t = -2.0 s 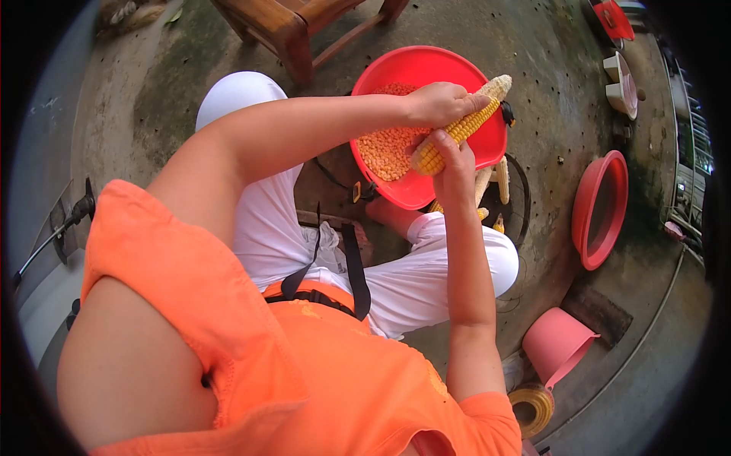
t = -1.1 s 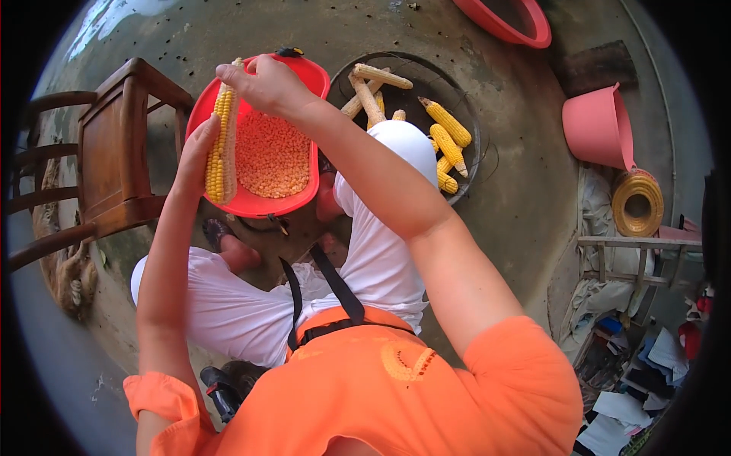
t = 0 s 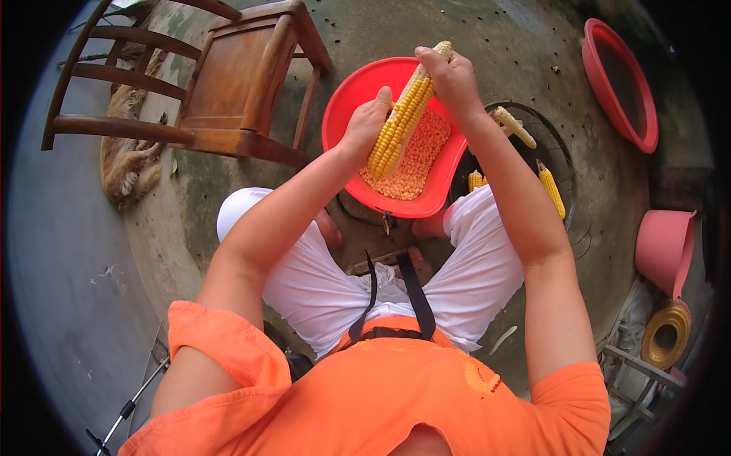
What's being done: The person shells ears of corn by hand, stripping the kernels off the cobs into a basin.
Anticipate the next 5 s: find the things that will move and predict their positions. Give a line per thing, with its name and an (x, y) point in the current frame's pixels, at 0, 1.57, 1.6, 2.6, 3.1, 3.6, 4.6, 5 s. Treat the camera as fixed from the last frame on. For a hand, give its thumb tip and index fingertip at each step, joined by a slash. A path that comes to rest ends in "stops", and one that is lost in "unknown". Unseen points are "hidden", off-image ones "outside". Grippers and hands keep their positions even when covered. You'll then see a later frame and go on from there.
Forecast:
partly shelled ear of corn: (405, 114) (429, 106) (428, 105) (436, 105) (432, 105) (434, 101) (435, 106) (435, 109)
left hand: (384, 86)/(403, 108) (400, 104)/(419, 126) (400, 104)/(417, 126) (396, 111)/(416, 135) (397, 108)/(413, 133) (392, 110)/(401, 132) (388, 96)/(403, 122) (401, 109)/(409, 137)
right hand: (421, 48)/(423, 65) (449, 43)/(451, 56) (449, 43)/(451, 56) (460, 43)/(462, 58) (458, 43)/(461, 55) (460, 45)/(461, 58) (466, 47)/(462, 57) (458, 51)/(456, 62)

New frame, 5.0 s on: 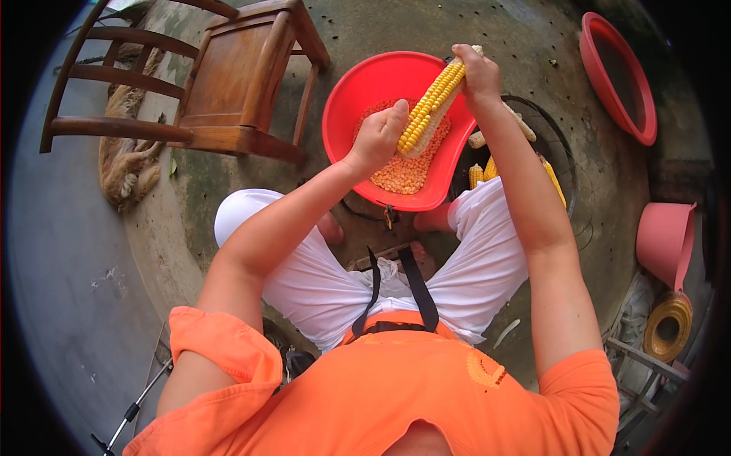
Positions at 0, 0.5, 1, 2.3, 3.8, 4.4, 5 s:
partly shelled ear of corn: (435, 103) (431, 108) (429, 111) (415, 122) (413, 133) (407, 137) (408, 127)
left hand: (402, 103)/(410, 130) (413, 104)/(422, 127) (402, 97)/(412, 114) (416, 99)/(416, 108) (404, 91)/(404, 111) (404, 92)/(397, 107) (394, 86)/(399, 105)
right hand: (458, 45)/(456, 56) (446, 48)/(450, 56) (446, 50)/(447, 60) (426, 56)/(427, 68) (409, 59)/(412, 82) (417, 59)/(413, 87) (424, 52)/(419, 76)

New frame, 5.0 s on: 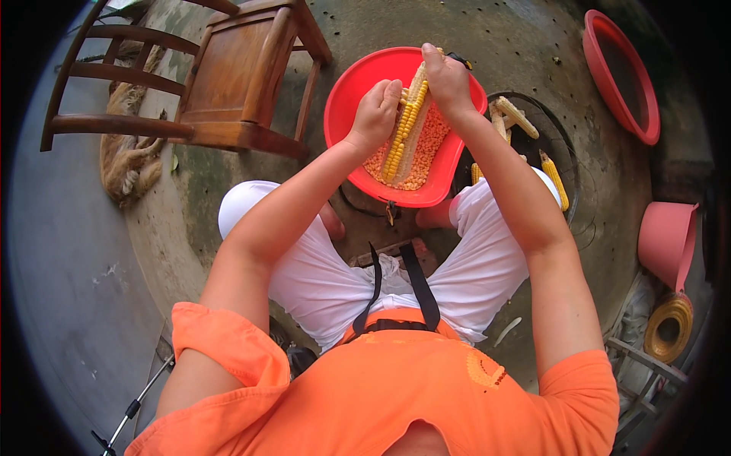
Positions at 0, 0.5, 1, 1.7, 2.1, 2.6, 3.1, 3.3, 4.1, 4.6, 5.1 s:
partly shelled ear of corn: (410, 122) (412, 115) (414, 114) (416, 109) (429, 98) (431, 96) (429, 96) (433, 94) (442, 93) stops
left hand: (396, 81)/(401, 100) (395, 82)/(405, 101) (395, 88)/(404, 101) (392, 93)/(401, 105) (413, 99)/(419, 115) (400, 91)/(420, 112) (397, 92)/(412, 115) (404, 94)/(422, 118) (405, 99)/(425, 120) (391, 96)/(410, 116) (395, 87)/(409, 109)
right hand: (427, 47)/(422, 72) (432, 44)/(429, 66) (436, 43)/(435, 67) (439, 41)/(438, 64) (453, 37)/(451, 62) (458, 33)/(453, 55) (457, 34)/(454, 56) (463, 32)/(458, 54) (473, 33)/(465, 52) (468, 32)/(462, 49) (478, 34)/(475, 52)

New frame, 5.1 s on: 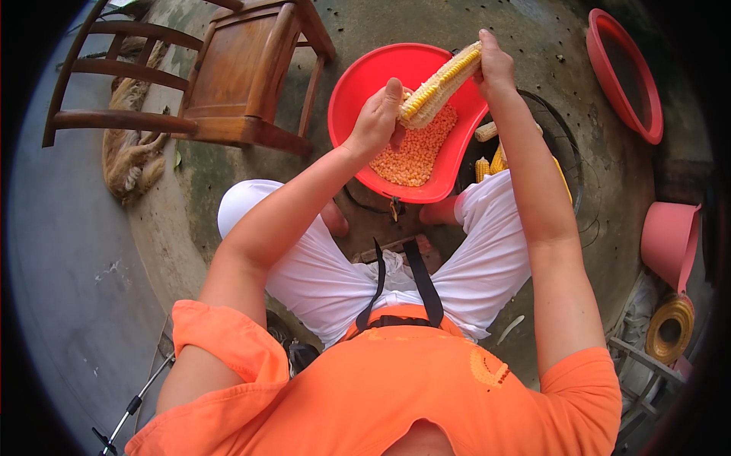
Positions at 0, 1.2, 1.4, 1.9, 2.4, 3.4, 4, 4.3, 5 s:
partly shelled ear of corn: (443, 85) (444, 79) (445, 88) (447, 87) (448, 103) (435, 110) (429, 120) (429, 130) (421, 117)
left hand: (398, 81)/(412, 104) (395, 77)/(399, 99) (407, 85)/(408, 106) (419, 91)/(416, 108) (437, 123)/(425, 124) (432, 112)/(414, 113) (428, 110)/(408, 113) (429, 113)/(412, 113) (422, 87)/(411, 99)
right hand: (480, 29)/(478, 47) (488, 32)/(487, 42) (478, 36)/(476, 47) (484, 30)/(481, 41) (467, 30)/(462, 44) (456, 33)/(452, 46) (437, 45)/(434, 58) (431, 51)/(428, 64) (427, 43)/(425, 59)

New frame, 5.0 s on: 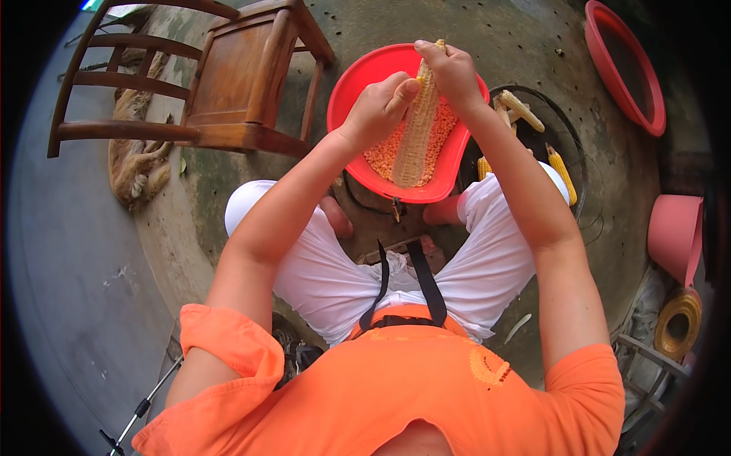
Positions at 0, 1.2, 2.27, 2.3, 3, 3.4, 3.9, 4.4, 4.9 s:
partly shelled ear of corn: (419, 117) (528, 112) hidden hidden hidden hidden hidden hidden hidden
full yellow ear of corn: hidden hidden (513, 107) (505, 104) (383, 164) (392, 166) (389, 163) (395, 164) (396, 170)
left hand: (418, 88)/(409, 100) (402, 107)/(389, 107) (445, 117)/(458, 58) (455, 126)/(472, 63) (401, 167)/(381, 151) (414, 174)/(393, 159) (411, 170)/(388, 155) (417, 173)/(394, 156) (421, 171)/(404, 162)
right hand: (422, 43)/(421, 59) (540, 98)/(546, 93) (523, 148)/(536, 130) (518, 140)/(532, 116) (399, 97)/(401, 124) (403, 103)/(404, 122) (399, 113)/(401, 124) (412, 107)/(411, 119) (405, 103)/(406, 124)

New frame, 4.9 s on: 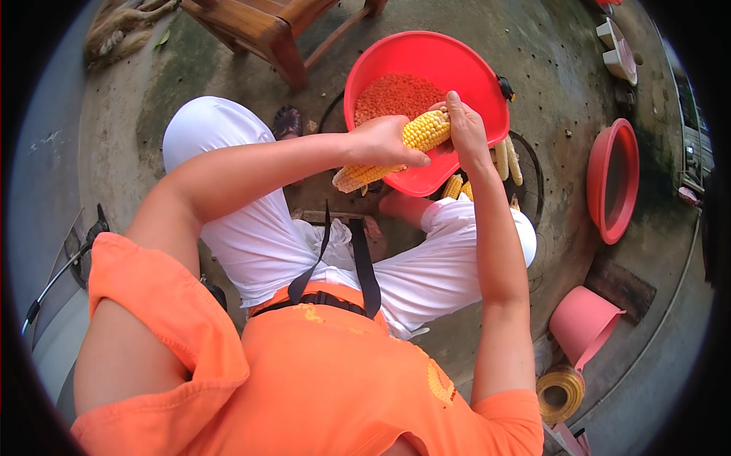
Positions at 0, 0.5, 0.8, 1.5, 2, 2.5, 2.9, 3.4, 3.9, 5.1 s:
left hand: (423, 164)/(406, 145) (418, 164)/(401, 140) (419, 168)/(400, 147) (418, 162)/(398, 137) (425, 159)/(412, 139) (423, 173)/(415, 152) (421, 162)/(406, 136) (416, 156)/(404, 135) (431, 150)/(412, 141) (424, 156)/(412, 132)
right hand: (446, 96)/(431, 113) (432, 106)/(429, 114) (438, 103)/(431, 117) (429, 105)/(429, 109) (425, 106)/(426, 104) (438, 94)/(431, 117) (439, 86)/(428, 107) (430, 84)/(425, 100) (466, 89)/(442, 99) (434, 102)/(431, 104)

